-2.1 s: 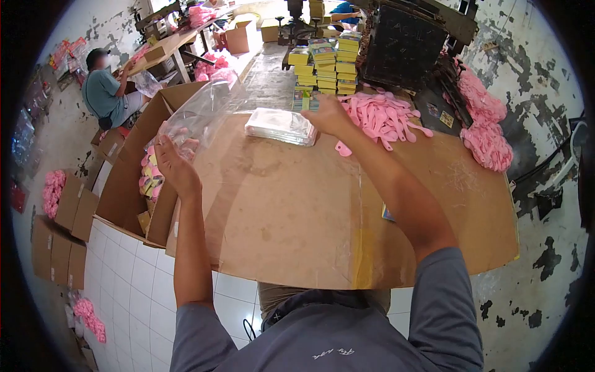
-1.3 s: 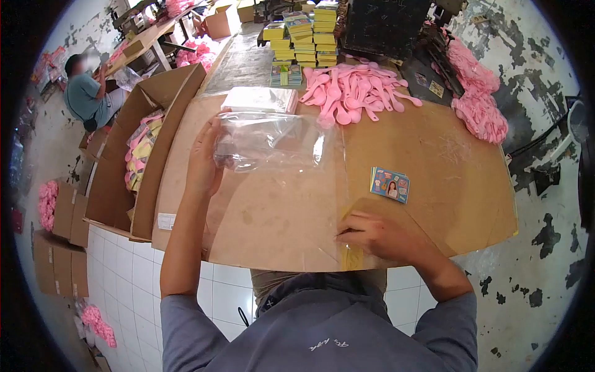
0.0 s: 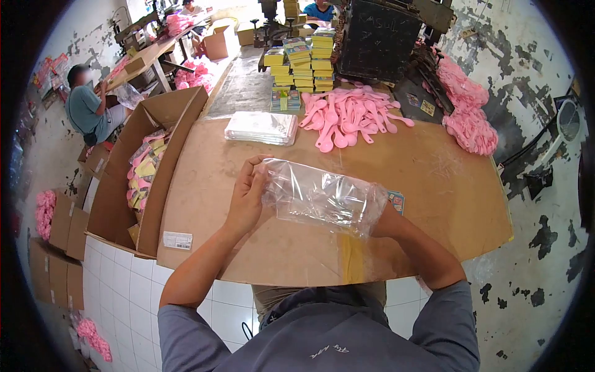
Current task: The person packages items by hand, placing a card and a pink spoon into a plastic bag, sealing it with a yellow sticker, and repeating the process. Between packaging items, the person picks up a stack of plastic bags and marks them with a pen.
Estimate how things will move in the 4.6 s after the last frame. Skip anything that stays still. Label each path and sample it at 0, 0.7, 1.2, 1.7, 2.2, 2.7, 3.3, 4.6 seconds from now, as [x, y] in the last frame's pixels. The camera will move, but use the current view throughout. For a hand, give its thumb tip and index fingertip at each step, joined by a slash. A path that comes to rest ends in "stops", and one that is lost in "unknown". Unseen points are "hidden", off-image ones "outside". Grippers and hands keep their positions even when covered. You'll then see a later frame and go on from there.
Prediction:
large clear plastic wrapper: [323, 196] [343, 203] [349, 198] [360, 168] [344, 187] [345, 215] [350, 235] hidden
left hand: [264, 167]/[274, 158] [320, 230]/[324, 170] [349, 201]/[344, 166] [333, 155]/[357, 157] [339, 178]/[342, 150] [338, 228]/[333, 199] [340, 252]/[346, 229] [388, 313]/[409, 295]
right hand: [333, 217]/[326, 195] [342, 207]/[342, 194] [343, 229]/[340, 202] [355, 196]/[357, 171] [356, 196]/[353, 169] [358, 219]/[356, 207] [353, 249]/[357, 228] [477, 251]/[478, 246]

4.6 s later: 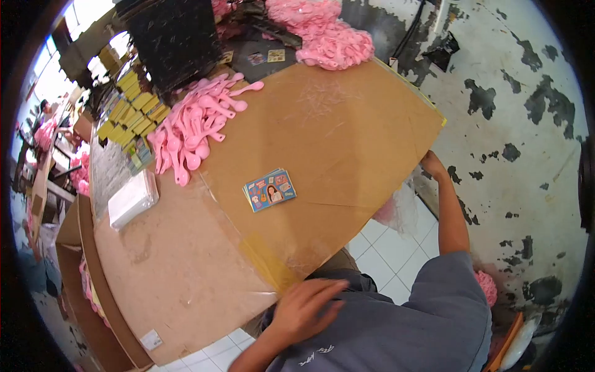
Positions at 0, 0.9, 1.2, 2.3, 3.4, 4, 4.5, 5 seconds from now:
translucent plastic waste bag: [403, 205] [431, 172] [428, 173] [400, 194] [400, 200] [400, 200] hidden hidden
left hand: [339, 303]/[345, 280] [414, 182]/[399, 188] [413, 184]/[404, 187] [430, 188]/[424, 193] [381, 305]/[384, 288] [209, 301]/[208, 297] [151, 198]/[136, 193] [141, 190]/[135, 192]
right hand: [415, 155]/[413, 149] [432, 169]/[435, 163] [436, 165]/[437, 156] [381, 182]/[379, 178] [443, 171]/[436, 164] [326, 188]/[322, 181] [241, 262]/[230, 258] [242, 258]/[230, 255]

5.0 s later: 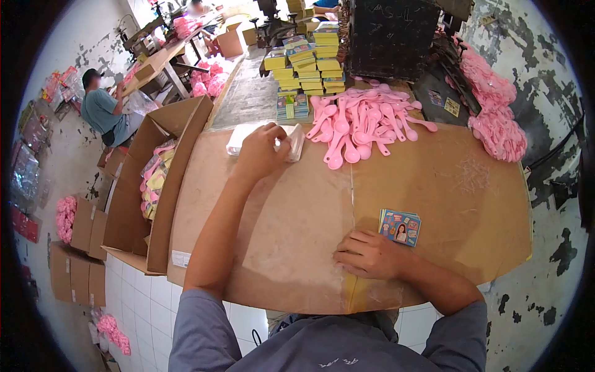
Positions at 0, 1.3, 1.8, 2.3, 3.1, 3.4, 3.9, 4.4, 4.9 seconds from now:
thin stack of plastic bags: hidden [267, 136] [288, 191] [313, 262] stops
small clear plastic bag: hidden hidden hidden hidden [299, 242] [308, 248] [308, 208] [309, 214] [312, 213]
blue picture card with yellow back: [400, 228] [400, 228] [400, 228] [400, 228] [396, 207] [396, 222] [339, 261] [329, 266] [339, 275]
left hand: [290, 144]/[281, 140] [278, 134]/[277, 119] [270, 161]/[275, 136] [315, 216]/[309, 201] [312, 222]/[312, 218] [311, 225]/[311, 215] [293, 207]/[292, 190] [276, 188]/[275, 178] [290, 198]/[285, 182]
right hand: [346, 267]/[339, 258] [346, 266]/[340, 258] [350, 253]/[347, 237] [401, 233]/[400, 215] [403, 212]/[402, 203] [389, 230]/[385, 219] [349, 263]/[339, 253] [339, 270]/[333, 261] [352, 270]/[344, 265]

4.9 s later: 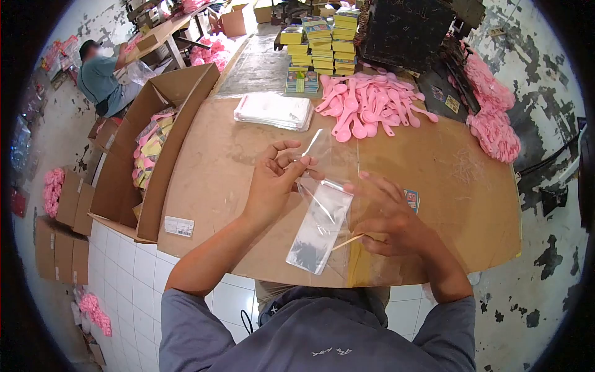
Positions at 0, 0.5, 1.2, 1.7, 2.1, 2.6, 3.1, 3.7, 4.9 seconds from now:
small clear plastic bag: [327, 175] [327, 177] [329, 193] [323, 207] [321, 211] [316, 210] [322, 204] [326, 207] [331, 208]
blue picture card with yellow back: [348, 242] [334, 244] [383, 173] [372, 176] [383, 179] [365, 199] [366, 192] [377, 192] [345, 193]
left hand: [306, 158]/[299, 145] [315, 165]/[309, 151] [323, 182]/[330, 181] [332, 196]/[333, 190] [329, 200]/[330, 188] [330, 198]/[319, 191] [333, 193]/[332, 168] [337, 200]/[337, 173] [337, 204]/[337, 174]
right hand: [362, 236]/[356, 229] [358, 235]/[347, 227] [385, 187]/[382, 177] [382, 184]/[386, 162] [392, 189]/[400, 168] [376, 200]/[375, 181] [375, 196]/[374, 177] [388, 188]/[381, 173] [356, 186]/[355, 167]

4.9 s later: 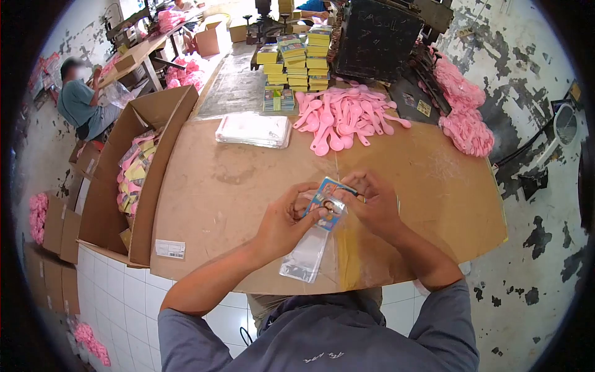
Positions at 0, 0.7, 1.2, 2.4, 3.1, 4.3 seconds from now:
small clear plastic bag: [317, 218] [307, 226] [307, 226] [308, 241] [342, 211] [323, 232]
blue picture card with yellow back: [329, 203] [311, 216] [312, 216] [310, 244] [344, 216] [324, 234]
pink plastic spoon: hidden hidden [349, 182] [303, 246] hidden hidden
left hand: [323, 213]/[320, 186] [315, 201]/[312, 180] [316, 201]/[318, 188] [324, 218]/[319, 199] [333, 203]/[335, 184] [330, 209]/[332, 183]
right hand: [339, 195]/[337, 178] [364, 141]/[361, 132] [361, 177]/[354, 175] [330, 227]/[312, 212] [351, 191]/[353, 176] [348, 180]/[351, 167]

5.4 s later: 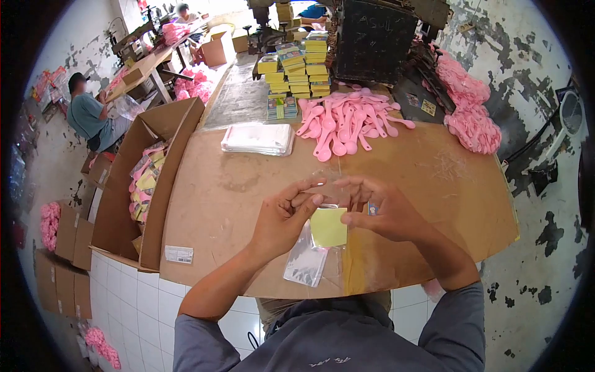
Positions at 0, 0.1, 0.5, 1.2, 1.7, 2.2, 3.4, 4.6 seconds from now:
small clear plastic bag: [328, 224] [329, 222] [339, 211] [340, 221] [338, 213] [171, 119] hidden hidden
blue picture card with yellow back: [328, 227] [329, 224] [339, 213] [340, 219] [338, 212] hidden hidden hidden
pink plastic spoon: [324, 244] [325, 247] [336, 234] [337, 244] [337, 236] hidden hidden hidden
small clear plastic bag: hidden hidden hidden hidden hidden [311, 241] [311, 241] [311, 226]
blue picture card with yellow back: [381, 213] [381, 213] [381, 213] [381, 213] [381, 213] [381, 213] [381, 213] [353, 189]
left hand: [319, 199]/[324, 182] [316, 198]/[321, 181] [316, 199]/[323, 190] [322, 204]/[326, 195] [321, 202]/[322, 180] [186, 140]/[194, 126] [191, 253]/[187, 245] [317, 210]/[313, 185]
right hand: [348, 212]/[339, 195] [344, 208]/[334, 195] [353, 195]/[346, 190] [355, 198]/[348, 194] [350, 211]/[346, 177] [391, 182]/[386, 167] [399, 206]/[397, 195] [370, 186]/[368, 177]

